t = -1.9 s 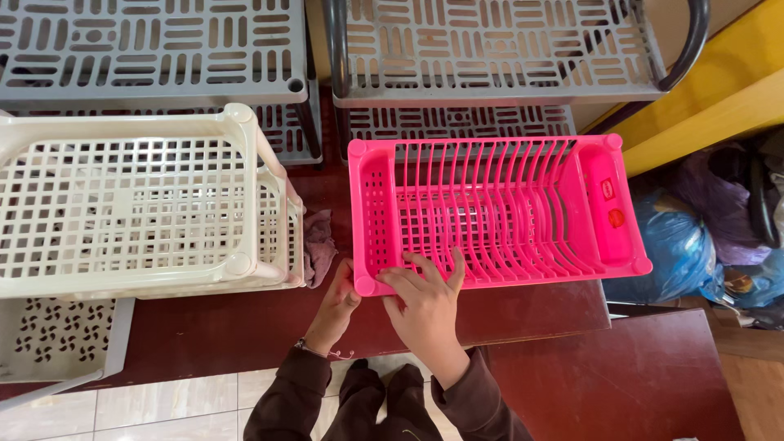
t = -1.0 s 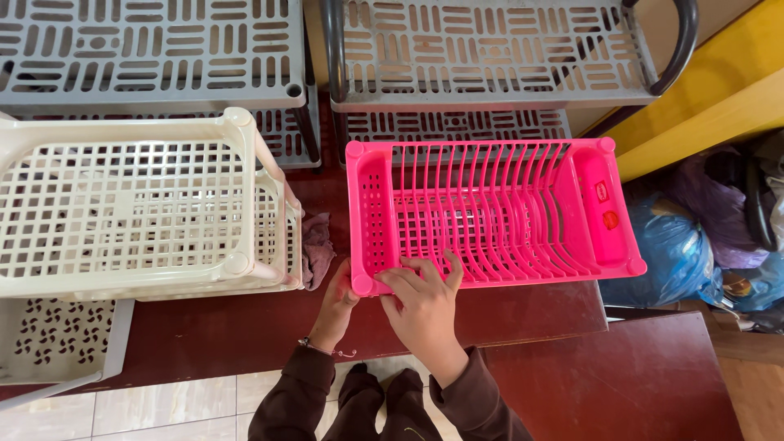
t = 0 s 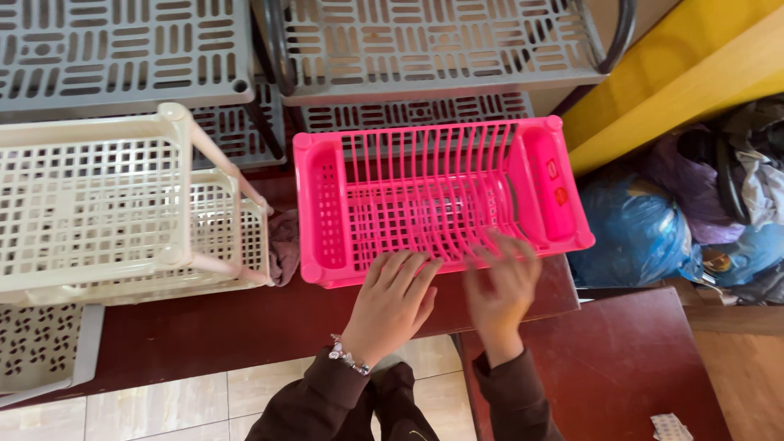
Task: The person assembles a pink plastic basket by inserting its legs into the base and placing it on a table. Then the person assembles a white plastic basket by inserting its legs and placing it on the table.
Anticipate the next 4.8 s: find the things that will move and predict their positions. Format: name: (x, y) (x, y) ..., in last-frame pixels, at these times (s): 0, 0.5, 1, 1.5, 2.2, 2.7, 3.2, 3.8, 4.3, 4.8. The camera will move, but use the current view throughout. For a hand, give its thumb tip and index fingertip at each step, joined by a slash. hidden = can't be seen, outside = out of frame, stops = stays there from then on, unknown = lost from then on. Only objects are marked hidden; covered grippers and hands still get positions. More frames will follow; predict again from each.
pink dish rack top tray: (439, 201) (429, 208) (434, 214) (427, 219) (430, 219) (428, 228) (449, 214) (465, 221) stops
pink basket base with legs: (416, 224) (416, 224) (416, 224) (416, 224) (416, 224) (416, 224) (433, 233) (441, 239) stops
small pink corner cap: (311, 273) (303, 283) (304, 298) (295, 298) (299, 299) (293, 302) (335, 305) (361, 323) stops
small pink corner cap: (303, 141) (300, 151) (297, 158) (294, 160) (296, 160) (297, 164) (310, 169) (324, 187) stops
small pink corner cap: (586, 239) (583, 248) (591, 251) (585, 257) (584, 256) (582, 273) (599, 254) (622, 228) (620, 226) (619, 217)
left hand: (430, 290)/(435, 259) (438, 282)/(453, 258) (458, 289)/(457, 275) (529, 282)/(543, 252) (519, 278)/(529, 249) (499, 297)/(502, 273) (342, 215)/(337, 181) (319, 187)/(327, 174) (311, 190)/(335, 184) (309, 188)/(335, 196)
right hand: (471, 260)/(474, 244) (579, 254)/(590, 237) (592, 263)/(580, 246) (581, 268)/(568, 244) (593, 268)/(564, 239) (569, 231)/(568, 214) (588, 226)/(586, 194) (359, 273)/(376, 231) (337, 270)/(346, 230) (338, 270)/(346, 230)

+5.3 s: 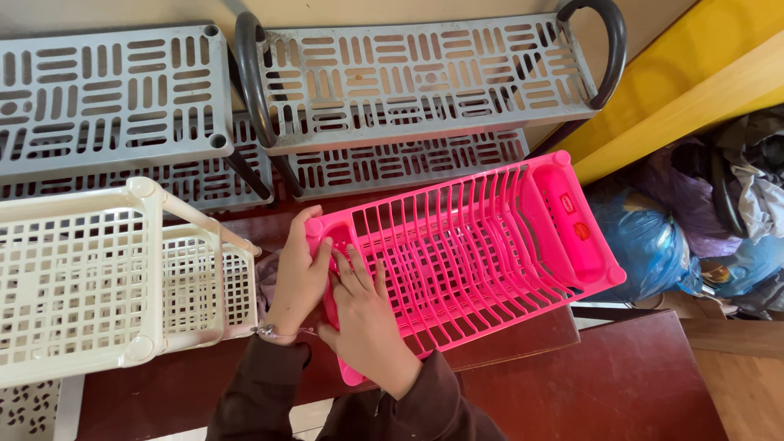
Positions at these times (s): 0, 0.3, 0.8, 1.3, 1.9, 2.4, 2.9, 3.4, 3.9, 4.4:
pink dish rack top tray: (461, 262) (455, 260) (432, 274) (435, 277) (436, 277) (436, 277) (430, 278) (431, 283) (421, 273) (426, 276)
pink basket base with legs: (434, 277) (432, 278) (426, 289) (422, 288) (424, 284) (425, 287) (424, 291) (431, 296) (423, 287) (427, 290)
small pink corner cap: (352, 376) (345, 370) (297, 362) (297, 365) (299, 368) (299, 365) (295, 365) (299, 371) (285, 357) (288, 359)
small pink corner cap: (314, 227) (310, 224) (294, 210) (294, 212) (294, 214) (295, 213) (293, 214) (298, 221) (291, 213) (296, 214)
small pink corner cap: (616, 276) (611, 276) (593, 319) hidden hidden (593, 322) (587, 321) (582, 321) (577, 321) (582, 328)
left hand: (327, 240)/(315, 209) (319, 238)/(311, 204) (299, 221)/(288, 192) (302, 225)/(293, 193) (302, 225)/(294, 196) (303, 224)/(292, 195) (301, 225)/(289, 198) (320, 232)/(286, 187) (496, 363)/(504, 329) (499, 356)/(508, 338)
right hand: (320, 325)/(336, 286) (436, 252)/(449, 220) (575, 255)/(580, 249) (542, 218)/(561, 197) (553, 209)/(567, 191) (570, 282)/(590, 269) (571, 300)/(585, 287) (573, 302)/(582, 289) (579, 303)/(565, 289) (587, 331)/(566, 307)

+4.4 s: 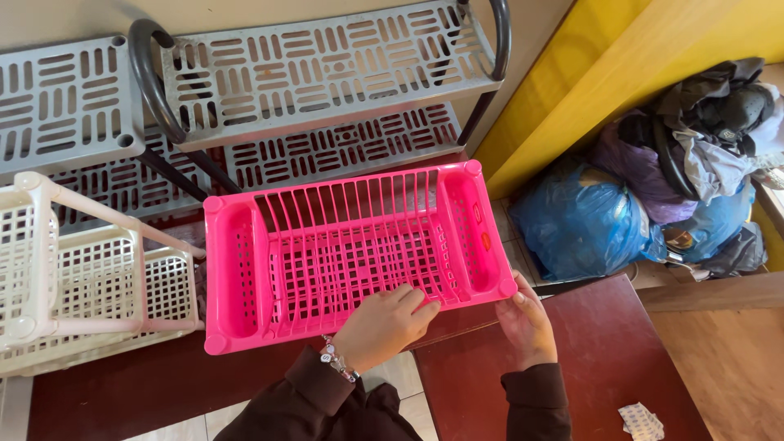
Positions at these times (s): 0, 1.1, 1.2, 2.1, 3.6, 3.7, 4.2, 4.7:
pink dish rack top tray: (355, 254) (369, 248) (367, 249) (376, 242) (373, 239) (371, 238) (380, 239) (367, 251)
small pink corner cap: (216, 344) (223, 340) (223, 340) (240, 329) (239, 323) (238, 326) (252, 334) (246, 360)
small pink corner cap: (213, 205) (220, 202) (218, 202) (230, 192) (223, 192) (219, 194) (230, 199) (216, 217)
small pink corner cap: (507, 288) (516, 278) (515, 278) (518, 277) (517, 262) (513, 257) (525, 258) (519, 252)
left hand: (424, 321)/(430, 303) (262, 348)/(264, 301) (240, 355)/(243, 309) (245, 345)/(231, 312) (247, 330)/(240, 308) (249, 330)/(238, 308) (213, 249)/(212, 227) (209, 219)/(232, 215)
right hand: (518, 292)/(502, 271) (525, 276)/(510, 266) (528, 277)/(512, 265) (543, 290)/(520, 253) (521, 260)/(519, 243) (513, 259)/(515, 243) (518, 256)/(517, 241) (522, 254)/(523, 238)

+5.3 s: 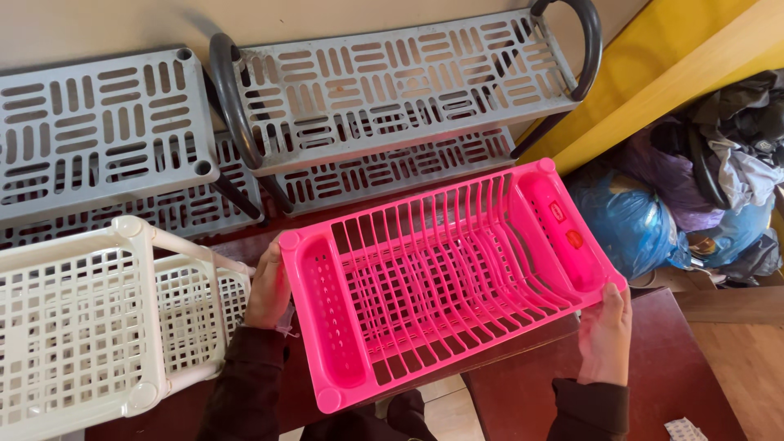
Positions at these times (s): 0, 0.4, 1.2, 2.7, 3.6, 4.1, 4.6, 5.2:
pink dish rack top tray: (445, 279) (428, 295) (425, 307) (427, 325) (418, 299) (422, 268) (432, 270) (432, 276)
pink basket base with legs: (420, 292) (417, 302) (424, 314) (416, 332) (409, 300) stops
small pink corner cap: (328, 399) (292, 408) (265, 421) (297, 436) (301, 417) (333, 391) (338, 392) (340, 396)
small pink corner cap: (289, 240) (272, 244) (261, 249) (276, 285) (265, 271) (277, 257) (285, 259) (285, 262)
small pink corner cap: (616, 283) (599, 317) (605, 360) (588, 358) hidden hidden (580, 272) (577, 277)
left hand: (273, 251)/(304, 238) (280, 246)/(290, 260) (262, 251)/(282, 259) (287, 296)/(256, 265) (280, 295)/(258, 266) (303, 288)/(270, 256) (307, 282)/(270, 251) (310, 283)/(265, 255)
right hand: (611, 285)/(604, 264) (627, 284)/(575, 273) (546, 227)/(540, 201) (551, 299)/(545, 258) (557, 313)/(567, 290) (537, 276)/(543, 253) (334, 417)/(343, 396) (353, 418)/(350, 380)

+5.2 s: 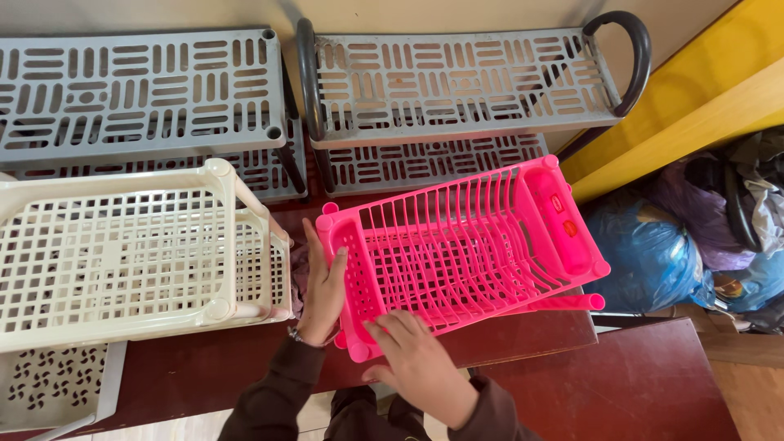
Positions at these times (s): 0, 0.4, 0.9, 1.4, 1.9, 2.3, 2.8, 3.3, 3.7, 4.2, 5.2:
small pink corner cap: (359, 353) hidden hidden hidden hidden (362, 344) (359, 288) hidden hidden hidden hidden
left hand: (343, 248)/(306, 218) (373, 374)/(362, 348) (374, 358)/(368, 337) (377, 357)/(356, 340) (374, 360)/(356, 345) (379, 331)/(355, 325) (357, 286)/(359, 281) (336, 258)/(311, 220) (343, 260)/(321, 223) (338, 260)/(322, 229) (335, 258)/(315, 226)
right hand: (369, 373)/(371, 337) (388, 360)/(379, 338) (384, 363)/(384, 346) (392, 354)/(383, 337) (388, 359)/(384, 343) (375, 360)/(379, 342) (368, 359)/(368, 334) (373, 362)/(368, 340) (350, 250)/(353, 233) (329, 242)/(323, 232) (316, 234)/(314, 217)

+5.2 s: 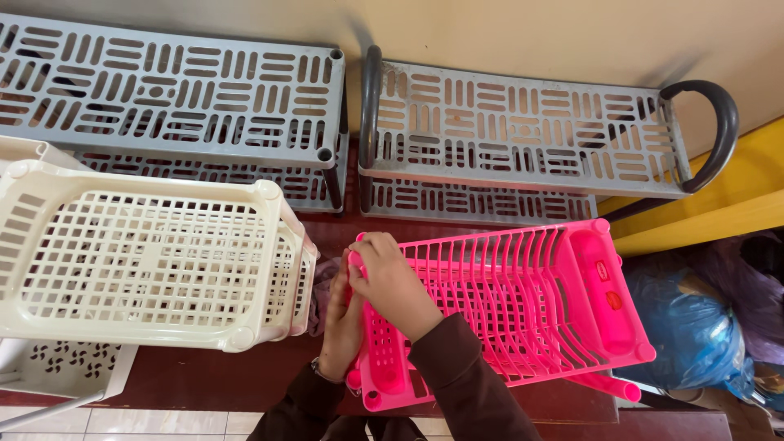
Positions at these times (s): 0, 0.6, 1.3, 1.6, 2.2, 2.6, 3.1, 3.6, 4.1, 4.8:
pink dish rack top tray: (497, 310) (490, 308) (483, 305) (486, 312) (481, 309) (484, 310) (485, 310) (484, 305) stops
small pink corner cap: (646, 352) (643, 350) (638, 350) (636, 350) (633, 353) (636, 357) (638, 355) (632, 376) (628, 381) (637, 364)
left hand: (362, 288)/(348, 251) (360, 286)/(347, 247) (366, 291)/(337, 249) (381, 304)/(337, 253) (463, 389)/(483, 356) (464, 388)/(480, 369) (462, 390)/(480, 369) (458, 383)/(472, 369) (445, 374)/(461, 360) (446, 372)/(460, 360)
right hand: (351, 266)/(352, 248) (393, 304)/(386, 286) (615, 338)/(624, 334) (634, 347)/(655, 337) (631, 352)/(640, 340) (633, 359)/(637, 346) (623, 347)/(651, 376) (619, 362)/(642, 384) (609, 373)/(637, 392) (619, 356)/(621, 351)

